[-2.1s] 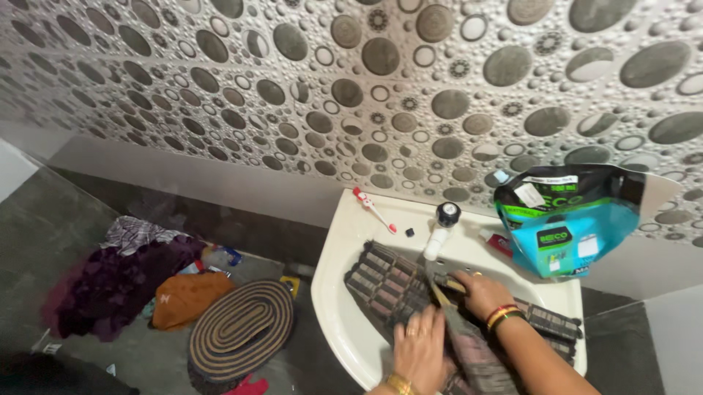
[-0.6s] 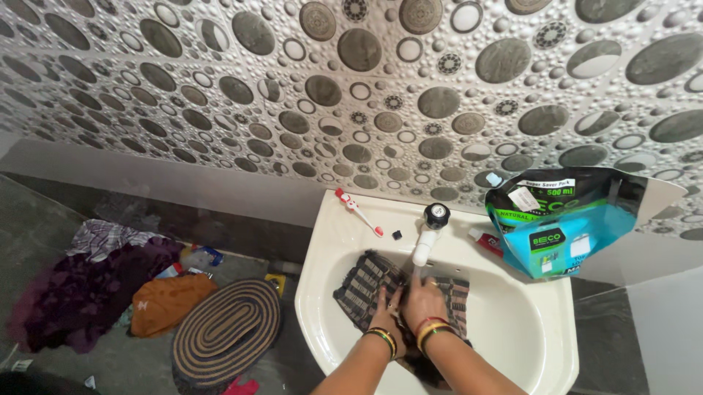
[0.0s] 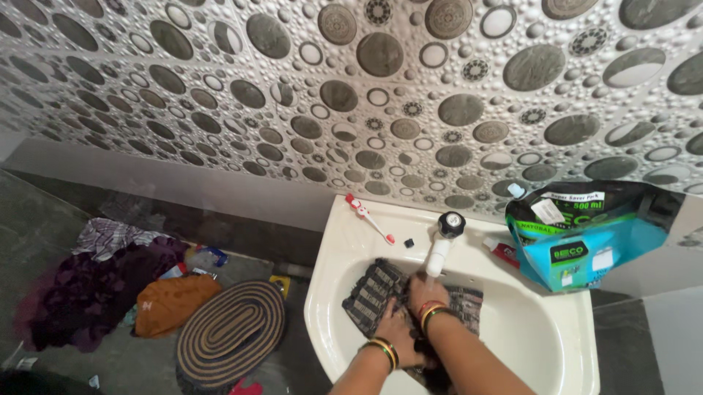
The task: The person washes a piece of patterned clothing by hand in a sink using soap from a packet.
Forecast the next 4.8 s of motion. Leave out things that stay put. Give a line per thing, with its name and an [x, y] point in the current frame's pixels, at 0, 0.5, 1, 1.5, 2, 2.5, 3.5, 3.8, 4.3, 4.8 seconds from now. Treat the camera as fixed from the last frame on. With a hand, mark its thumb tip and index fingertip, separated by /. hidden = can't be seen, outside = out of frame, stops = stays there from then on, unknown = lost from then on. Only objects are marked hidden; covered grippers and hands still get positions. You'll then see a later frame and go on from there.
dark patterned cloth: [412, 318] [444, 340] [444, 337] [444, 328] [437, 331] [437, 333] [440, 328] [438, 326] [439, 324] [443, 322]
left hand: [432, 364]/[418, 316] [430, 355]/[430, 302] [418, 351]/[421, 293] [418, 357]/[414, 297] [443, 340]/[425, 301] [441, 338]/[437, 290] [430, 354]/[425, 309] [427, 354]/[423, 314] stops
right hand: [414, 291]/[415, 280] [498, 340]/[514, 313] [454, 353]/[480, 304] [443, 333]/[458, 295] [441, 332]/[456, 298] [481, 353]/[474, 338] [599, 358]/[592, 356] outside/[690, 392] outside outside/[464, 393]

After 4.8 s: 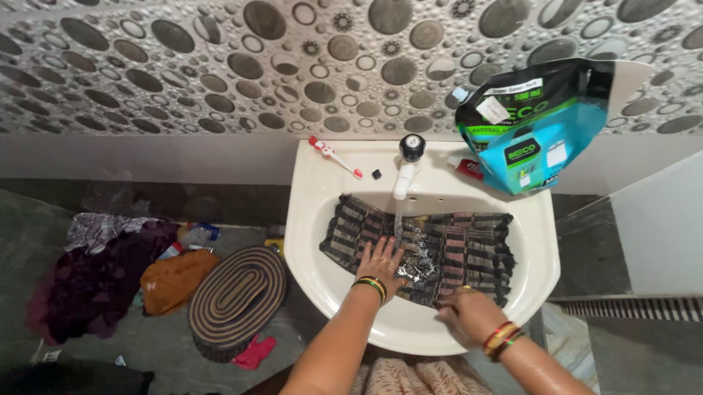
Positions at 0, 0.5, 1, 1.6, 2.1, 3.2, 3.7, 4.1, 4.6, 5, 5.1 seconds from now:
dark patterned cloth: [420, 252] [421, 259] [427, 256] [422, 258] [437, 259] [399, 250] [393, 249] [393, 255] stops
left hand: [404, 280]/[400, 248] [409, 284]/[400, 249] [399, 286]/[397, 247] [360, 237]/[334, 221] [451, 278]/[436, 219] [392, 262]/[388, 228] [370, 294]/[361, 272] [420, 253]/[390, 210] [409, 261]/[392, 223] [401, 251]/[394, 228] [400, 251]/[394, 228]
right hand: [440, 313]/[443, 309] [520, 299]/[519, 297] [613, 288]/[620, 289] [470, 250]/[508, 210] [481, 255]/[519, 230] [408, 266]/[417, 220] [383, 250]/[389, 222] [389, 250]/[390, 230] [413, 226]/[409, 225] [406, 225]/[401, 229] [415, 239]/[414, 245]

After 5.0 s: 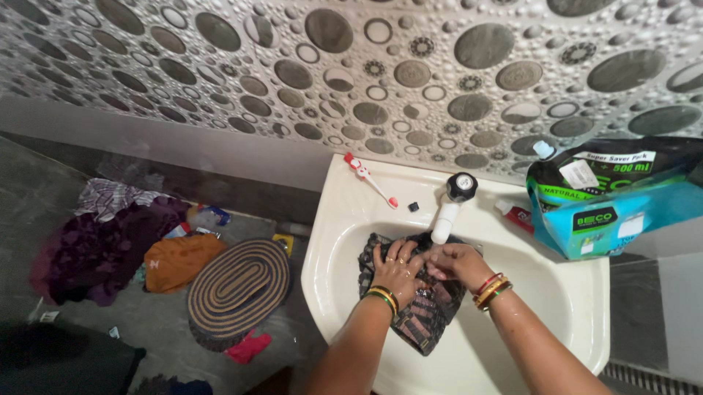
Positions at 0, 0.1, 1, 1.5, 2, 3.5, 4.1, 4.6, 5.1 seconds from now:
dark patterned cloth: [417, 291] [418, 288] [423, 284] [423, 283] [422, 284] [421, 278] [419, 274] stops
left hand: [425, 285]/[421, 258] [424, 285]/[421, 258] [425, 285]/[427, 259] [425, 284]/[428, 257] [424, 285]/[426, 260] [423, 281]/[424, 254] [431, 295]/[424, 245] [430, 289]/[420, 242] [430, 287]/[419, 241]
right hand: [434, 257]/[428, 259] [442, 273]/[439, 279] [505, 262]/[495, 249] [448, 296]/[461, 285] [466, 285]/[465, 286] [413, 384]/[423, 349] outside/[449, 366] outside outside/[498, 379]

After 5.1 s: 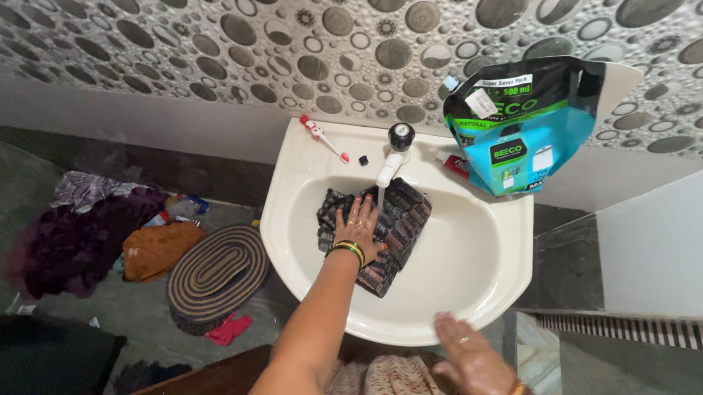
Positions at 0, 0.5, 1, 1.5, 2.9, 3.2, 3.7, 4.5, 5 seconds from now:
dark patterned cloth: [376, 234] [375, 235] [373, 234] [373, 236] [379, 235] [370, 243] [375, 244] [393, 259] [389, 248]
left hand: [384, 247]/[374, 206] [383, 248]/[375, 208] [383, 248]/[374, 207] [384, 249]/[374, 208] [392, 251]/[406, 226] [399, 263]/[390, 234] [402, 261]/[358, 212] [394, 248]/[377, 219] [427, 284]/[394, 239]
right hand: [437, 366]/[441, 320] [433, 355]/[420, 345] [615, 290]/[621, 266] [648, 317]/[665, 298] [531, 246]/[508, 236] [398, 218]/[409, 188] [389, 239]/[410, 209] [389, 236]/[388, 212] [395, 219]/[390, 204]

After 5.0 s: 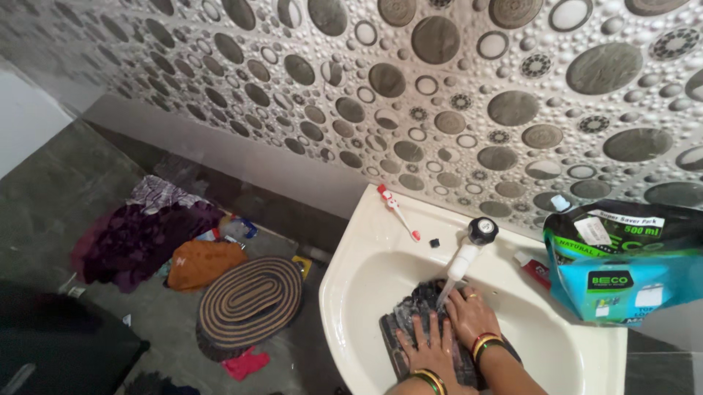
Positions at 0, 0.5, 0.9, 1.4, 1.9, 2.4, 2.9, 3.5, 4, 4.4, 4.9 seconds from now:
dark patterned cloth: [437, 335] [439, 335] [439, 332] [437, 335] [436, 337] [436, 335] [436, 335] [436, 335] [437, 339] [432, 345] [391, 322]
left hand: [477, 389]/[443, 324] outside/[439, 318] [454, 387]/[439, 307] [453, 377]/[439, 303] [454, 362]/[441, 301] [453, 359]/[440, 304] [451, 348]/[442, 302] [448, 332]/[428, 282] [438, 308]/[426, 284] [432, 304]/[420, 290] [400, 314]/[384, 310]
right hand: [449, 303]/[445, 285] [453, 332]/[442, 303] [441, 326]/[440, 298] [445, 314]/[445, 299] [445, 314]/[444, 298] [444, 313]/[444, 298] [444, 313]/[443, 298] [444, 313]/[452, 286] [447, 310]/[451, 297] [439, 317]/[454, 286] [432, 326]/[436, 297]

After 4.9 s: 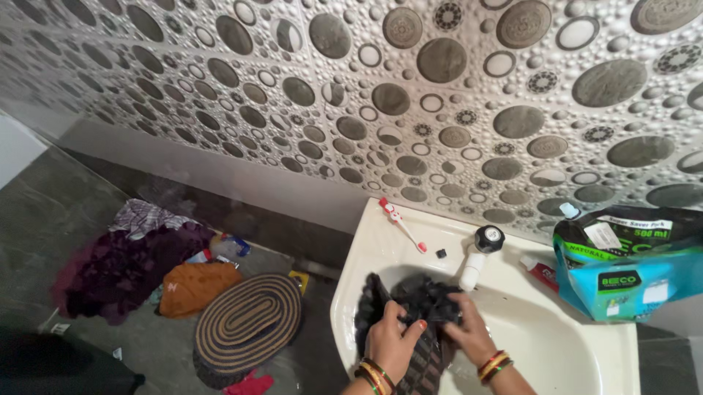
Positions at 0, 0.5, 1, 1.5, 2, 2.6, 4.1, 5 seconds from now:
dark patterned cloth: [410, 329] [453, 345] [458, 344] [449, 342] [453, 336] [455, 346] [486, 359] [491, 354]
left hand: [421, 323]/[404, 319] [433, 352]/[416, 296] [458, 378]/[460, 338] [404, 365]/[400, 345] [449, 370]/[431, 298] [453, 366]/[449, 318] [432, 326]/[433, 298] [459, 361]/[462, 320]
right hand: [448, 329]/[450, 300] [515, 335]/[520, 326] [517, 333]/[520, 317] [423, 350]/[425, 306] [456, 321]/[457, 318] [454, 368]/[461, 327] [552, 356]/[578, 359] [485, 256]/[482, 232]

